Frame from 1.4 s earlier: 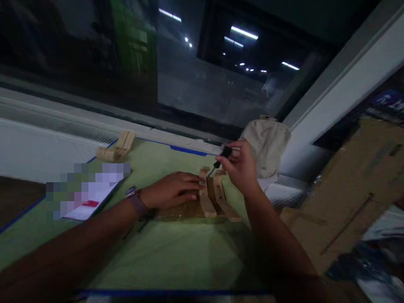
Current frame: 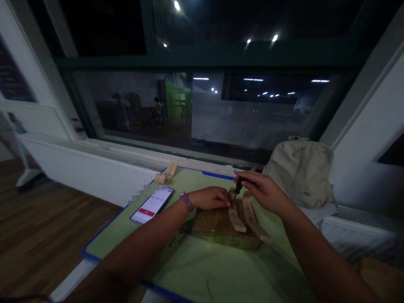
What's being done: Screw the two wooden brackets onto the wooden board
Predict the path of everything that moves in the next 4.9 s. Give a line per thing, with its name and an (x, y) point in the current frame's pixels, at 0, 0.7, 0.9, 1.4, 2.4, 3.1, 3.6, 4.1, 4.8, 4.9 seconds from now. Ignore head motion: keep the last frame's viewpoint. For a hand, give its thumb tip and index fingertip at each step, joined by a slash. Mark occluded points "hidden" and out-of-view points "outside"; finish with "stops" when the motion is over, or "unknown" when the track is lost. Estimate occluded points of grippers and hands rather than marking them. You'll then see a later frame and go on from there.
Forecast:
right hand: (242, 181)/(231, 173) (238, 177)/(235, 174) (236, 178)/(237, 178) (234, 180)/(236, 182) (236, 182)/(228, 173) (234, 181)/(231, 177) (234, 182)/(230, 175) (236, 184)/(225, 175) (234, 186)/(240, 191) (229, 190)/(232, 192)

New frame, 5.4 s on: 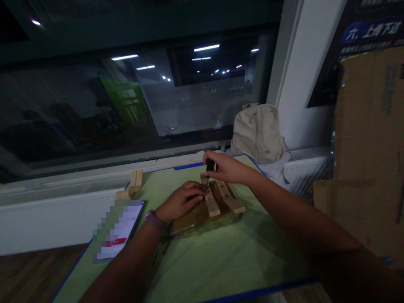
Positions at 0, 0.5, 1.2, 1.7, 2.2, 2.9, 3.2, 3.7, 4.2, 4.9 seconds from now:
small black-handled screwdriver: (210, 167) (209, 177) (203, 174) stops
left hand: (203, 198)/(210, 194) (203, 198)/(210, 194) (204, 198)/(210, 195) (204, 197)/(211, 194) (202, 192)/(201, 187) (204, 167)/(199, 159) (209, 168)/(205, 168) (206, 164)/(203, 169) (203, 162)/(201, 167) (201, 165)/(203, 163)
right hand: (205, 175)/(205, 168) (211, 175)/(204, 176) (202, 170)/(193, 162) (202, 168)/(199, 161) (201, 168)/(200, 163) (200, 174)/(200, 162) (203, 174)/(205, 165) (216, 188)/(218, 193) (222, 190)/(207, 196) (217, 193)/(207, 197)

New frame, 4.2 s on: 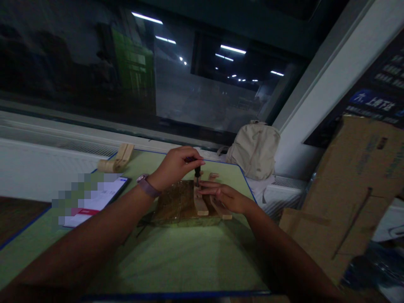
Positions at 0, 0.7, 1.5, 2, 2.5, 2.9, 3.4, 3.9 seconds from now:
left hand: (206, 161)/(201, 164) (203, 163)/(204, 161) (204, 164)/(206, 163) (203, 163)/(206, 162) (207, 170)/(206, 164) (203, 166)/(208, 156) (202, 161)/(208, 151) (204, 162)/(204, 159)
right hand: (215, 193)/(197, 194) (209, 194)/(196, 194) (215, 198)/(199, 189) (221, 195)/(202, 187) (217, 199)/(200, 190) (216, 200)/(201, 191) (214, 201)/(200, 189) (212, 202)/(199, 189)

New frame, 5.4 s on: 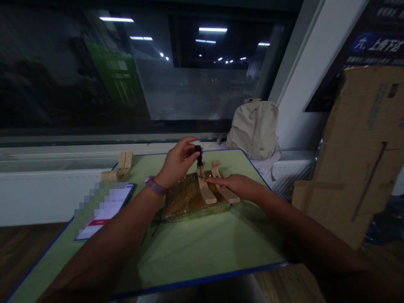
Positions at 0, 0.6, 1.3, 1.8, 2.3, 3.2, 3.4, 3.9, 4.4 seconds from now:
left hand: (201, 154)/(200, 141) (202, 154)/(202, 149) (202, 153)/(203, 148) (202, 153)/(200, 150) (204, 154)/(204, 151) (203, 155)/(202, 151) (203, 154)/(199, 153) (203, 154)/(201, 153) (204, 155)/(202, 151)

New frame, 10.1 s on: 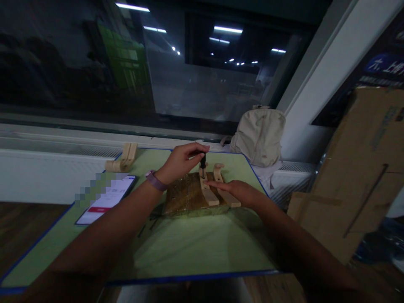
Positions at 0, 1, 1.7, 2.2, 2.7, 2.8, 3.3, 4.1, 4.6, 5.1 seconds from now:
left hand: (207, 155)/(210, 152) (202, 153)/(200, 154) (206, 155)/(206, 155) (200, 153)/(207, 146) (209, 156)/(214, 150) (208, 154)/(213, 150) (206, 155)/(212, 146) (211, 160)/(211, 156) (211, 160)/(212, 156) (207, 158)/(215, 151)

